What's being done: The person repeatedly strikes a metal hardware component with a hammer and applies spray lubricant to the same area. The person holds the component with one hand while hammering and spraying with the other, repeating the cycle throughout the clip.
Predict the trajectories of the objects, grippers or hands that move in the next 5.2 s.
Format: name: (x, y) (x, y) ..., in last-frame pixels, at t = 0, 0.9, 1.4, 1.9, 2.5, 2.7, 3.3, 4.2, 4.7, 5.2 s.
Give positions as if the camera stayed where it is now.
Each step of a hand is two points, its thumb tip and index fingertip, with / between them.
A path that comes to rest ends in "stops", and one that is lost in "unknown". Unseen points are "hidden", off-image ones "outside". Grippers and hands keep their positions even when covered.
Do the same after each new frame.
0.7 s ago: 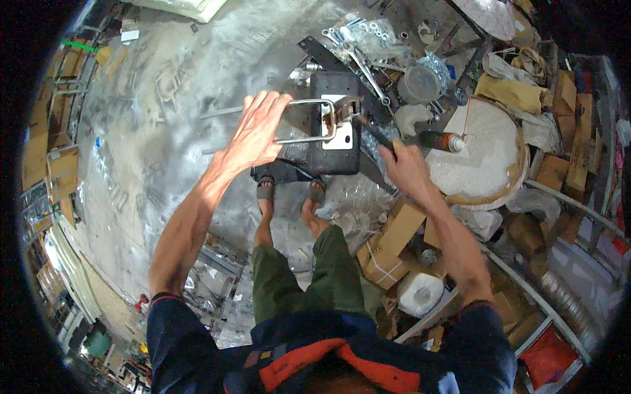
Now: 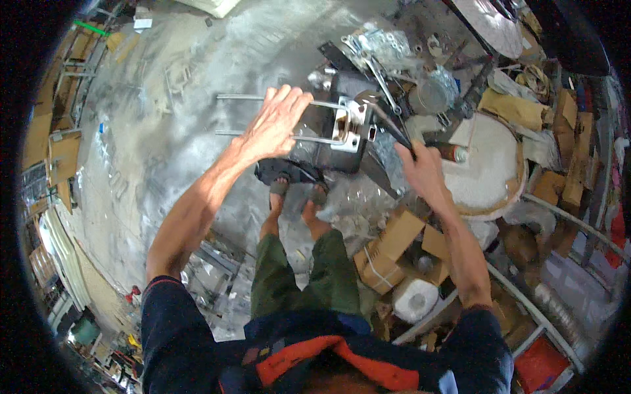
black padded backrest with U-shaped metal bracket: (335, 123) (335, 114) (329, 119) (327, 109) (327, 109) (339, 107) (347, 112) (348, 114) (350, 119) (355, 116)
claw hammer with black grip: (390, 125) (390, 132) (427, 115) (351, 148) (432, 183) (363, 154) (413, 170) (462, 199) (377, 166) (442, 192)
left hand: (287, 133)/(306, 98) (282, 126)/(304, 91) (280, 134)/(294, 99) (298, 137)/(290, 103) (299, 139)/(290, 110) (308, 135)/(301, 107) (311, 140)/(304, 110) (315, 137)/(314, 104) (317, 138)/(319, 105) (320, 142)/(320, 108)
right hand: (403, 148)/(411, 152) (401, 145)/(409, 151) (400, 148)/(400, 160) (350, 173)/(352, 184) (392, 191)/(372, 201) (362, 174)/(359, 191) (380, 181)/(376, 196) (397, 192)/(384, 197) (381, 185)/(377, 193) (399, 196)/(385, 207)

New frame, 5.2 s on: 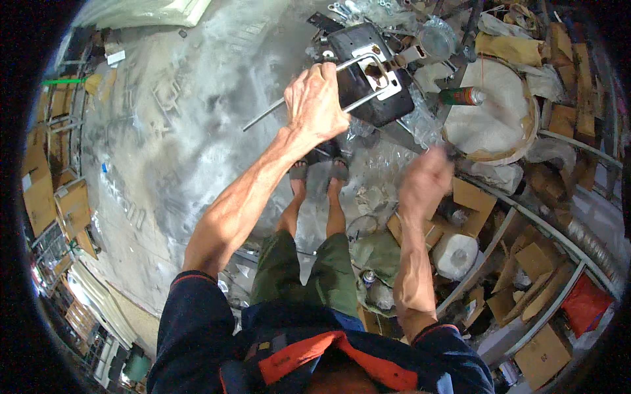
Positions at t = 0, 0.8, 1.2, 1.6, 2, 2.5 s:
black padded backrest with U-shaped metal bracket: (367, 76) (326, 77) (322, 84) (330, 92) (311, 104) (302, 126)
claw hammer with black grip: (470, 135) (398, 195) (340, 239) (335, 241) stops
left hand: (337, 109)/(329, 75) (298, 124)/(282, 97) (294, 139)/(299, 121) (318, 131)/(309, 134) (312, 124)/(303, 143) (292, 113)/(300, 140)
right hand: (430, 147)/(417, 162) (384, 206)/(382, 218) (334, 252)/(337, 257) (328, 252)/(331, 257) stops

